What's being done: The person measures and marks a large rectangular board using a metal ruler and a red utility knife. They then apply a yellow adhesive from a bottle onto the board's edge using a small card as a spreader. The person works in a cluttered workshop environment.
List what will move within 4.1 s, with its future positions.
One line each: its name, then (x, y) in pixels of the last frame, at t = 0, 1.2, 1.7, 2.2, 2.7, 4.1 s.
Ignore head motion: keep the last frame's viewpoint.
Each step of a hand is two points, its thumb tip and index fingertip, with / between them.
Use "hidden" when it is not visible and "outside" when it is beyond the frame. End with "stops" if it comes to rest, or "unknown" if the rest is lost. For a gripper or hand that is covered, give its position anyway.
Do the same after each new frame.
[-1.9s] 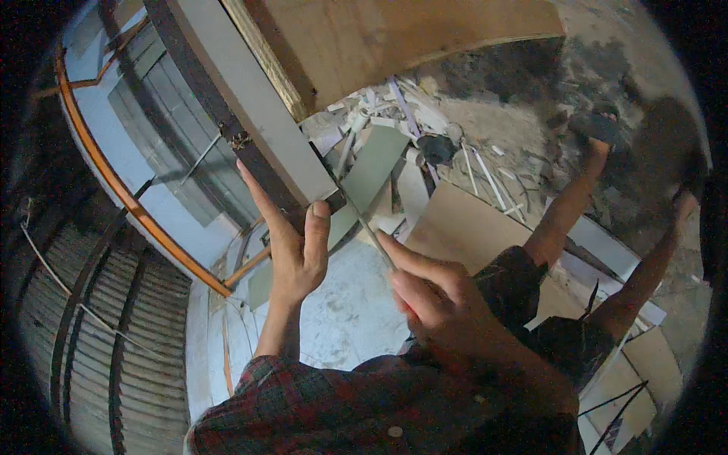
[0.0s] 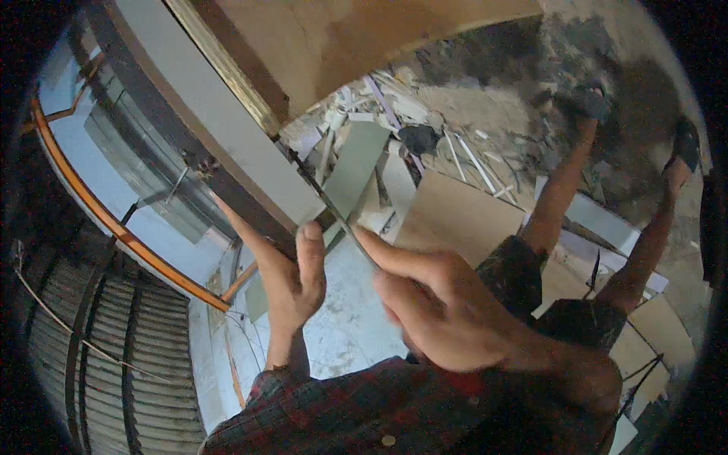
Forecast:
flat metal file with red handle: (350, 232) hidden hidden (671, 359) (543, 215) hidden
dark brown laminated board: (188, 102) (188, 102) (188, 102) (188, 102) (188, 102) (190, 176)
left hand: (305, 226)/(231, 194) (355, 161)/(360, 170) (423, 200)/(445, 198) (297, 182)/(304, 172) (225, 156)/(229, 142) (168, 121)/(187, 98)

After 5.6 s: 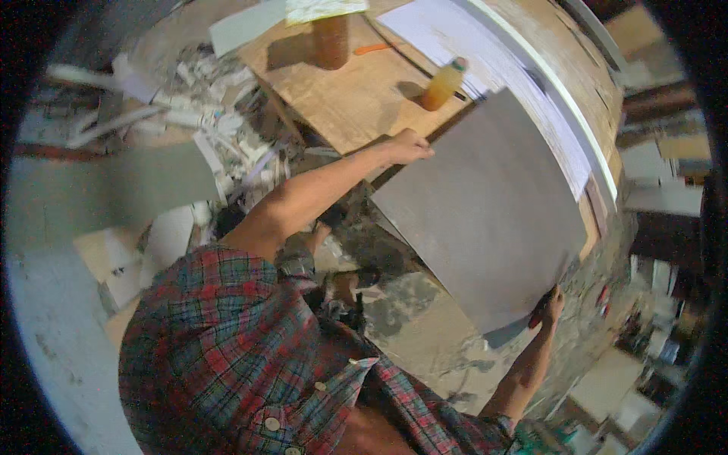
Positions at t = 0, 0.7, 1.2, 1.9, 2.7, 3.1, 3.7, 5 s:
flat metal file with red handle: (539, 313) (523, 361) (377, 382) (387, 362) (457, 346) (429, 319) (404, 290) (425, 274)
left hand: (435, 155)/(424, 158) (402, 171)/(407, 164) (472, 293)/(504, 282) (484, 319)/(495, 315) (472, 319)/(495, 316) (433, 249)/(456, 246) (416, 218)/(456, 208) (416, 222)/(453, 202)
right hand: (556, 288)/(553, 291) (538, 338)/(541, 338) (399, 383)/(397, 379) (390, 361)/(390, 356) (432, 362)/(456, 358) (403, 353)/(424, 342) (378, 327)/(399, 307) (392, 302)/(418, 293)

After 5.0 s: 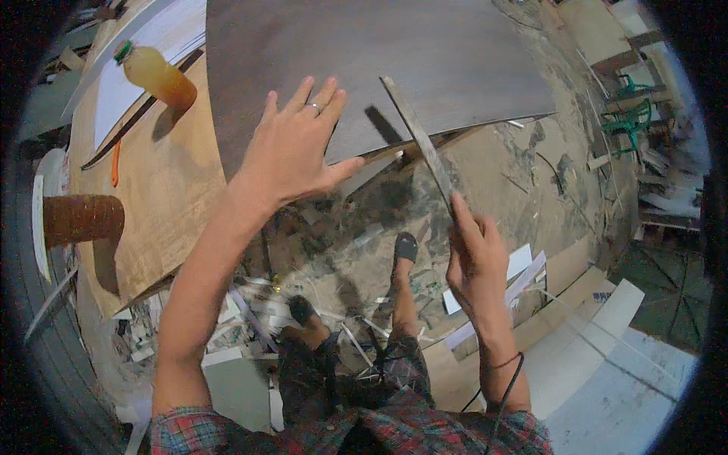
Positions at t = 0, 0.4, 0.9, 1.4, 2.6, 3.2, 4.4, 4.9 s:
flat metal file with red handle: (437, 171) (583, 187) (583, 127) (264, 227) (420, 152) (410, 184) (327, 170) (293, 184)
left hand: (351, 159)/(337, 91) (389, 117)/(381, 65) (397, 86)/(415, 44) (401, 91)/(415, 46) (426, 57)/(449, 42) (418, 39)/(441, 30) (377, 39)/(406, 33) (374, 40)/(400, 30)
right hand: (460, 237)/(464, 195) (564, 181)/(559, 176) (562, 106)/(542, 121) (250, 196)/(245, 211) (422, 205)/(426, 173) (414, 230)/(418, 197) (343, 239)/(344, 202) (314, 246)/(318, 209)

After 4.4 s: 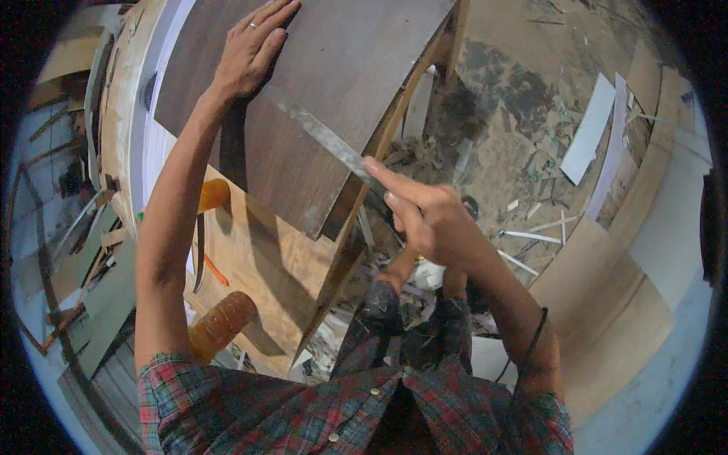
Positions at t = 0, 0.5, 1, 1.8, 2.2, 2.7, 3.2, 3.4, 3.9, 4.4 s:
flat metal file with red handle: (350, 159) (336, 190) (393, 191) (392, 208) (378, 221) (375, 232) (355, 239) (354, 248) (376, 229) (403, 264)
left hand: (284, 30)/(298, 1) (284, 31)/(293, 3) (280, 30)/(290, 4) (321, 180)/(305, 119) (322, 220)/(316, 188) (323, 241)/(281, 214) (303, 232)/(282, 202) (246, 169)/(250, 137) (210, 150)/(230, 119) (225, 170)/(226, 151)
right hand: (408, 204)/(387, 171) (390, 226)/(373, 192) (413, 241)/(399, 208) (410, 266)/(408, 230) (400, 273)/(401, 234) (398, 281)/(394, 249) (388, 289)/(381, 265) (383, 297)/(377, 272) (380, 287)/(378, 280) (414, 319)/(423, 284)

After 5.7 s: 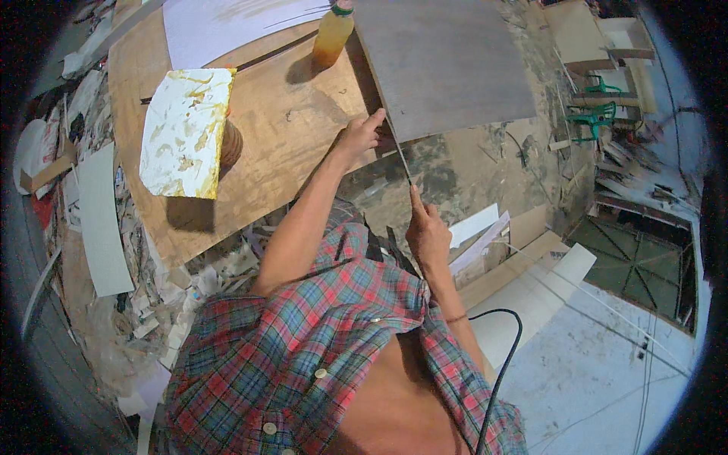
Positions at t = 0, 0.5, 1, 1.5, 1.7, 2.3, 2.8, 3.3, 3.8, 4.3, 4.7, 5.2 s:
flat metal file with red handle: (406, 171) (405, 180) (404, 172) (383, 213) (412, 240) (460, 170) (383, 171) (401, 164) (399, 160) (399, 162) (394, 164) (401, 158)
left hand: (382, 110)/(380, 124) (376, 102)/(373, 91) (376, 91)/(380, 81) (383, 140)/(374, 119) (397, 162)/(392, 139) (388, 147)/(382, 140) (400, 187)/(380, 171) (411, 190)/(394, 170) (411, 186)/(395, 167) (407, 178)/(389, 157) (404, 184)/(385, 162) (411, 183)/(390, 157)
right hand: (419, 216)/(414, 188) (417, 224)/(413, 195) (414, 214)/(412, 185) (397, 244)/(399, 220) (421, 263)/(424, 245) (475, 212)/(475, 199) (438, 174)/(429, 152) (404, 121)/(394, 100) (403, 122)/(394, 101) (401, 124)/(392, 102) (405, 120)/(395, 100) (405, 118)/(394, 98)

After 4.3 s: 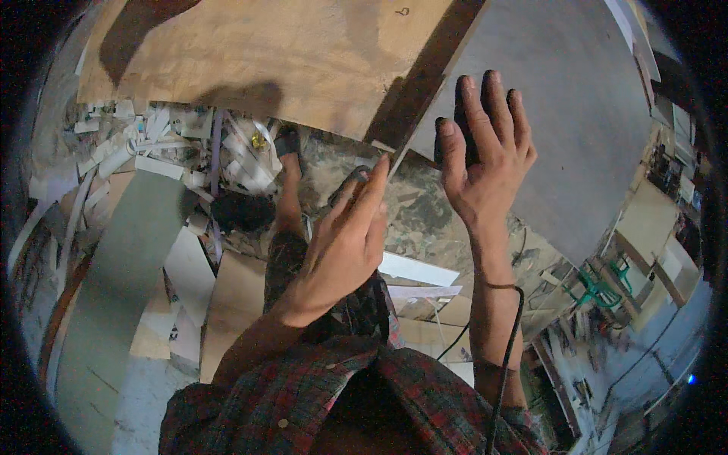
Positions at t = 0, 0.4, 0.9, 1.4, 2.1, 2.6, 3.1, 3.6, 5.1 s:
flat metal file with red handle: (392, 171) (384, 166) (401, 168) (401, 180) (353, 131) (358, 146) (382, 136) (355, 186) (509, 240)
left hand: (382, 201)/(385, 150) (371, 206)/(372, 152) (384, 211)/(386, 152) (385, 222)/(381, 172) (358, 163)/(347, 117) (366, 170)/(356, 122) (412, 148)/(394, 134) (378, 195)/(374, 193) (583, 111)/(603, 116)
right hand: (449, 124)/(466, 83) (459, 125)/(474, 86) (462, 123)/(476, 83) (458, 124)/(475, 85) (435, 162)/(463, 107) (421, 146)/(466, 117) (436, 173)/(442, 152) (343, 298)/(383, 255) (481, 285)/(513, 266)

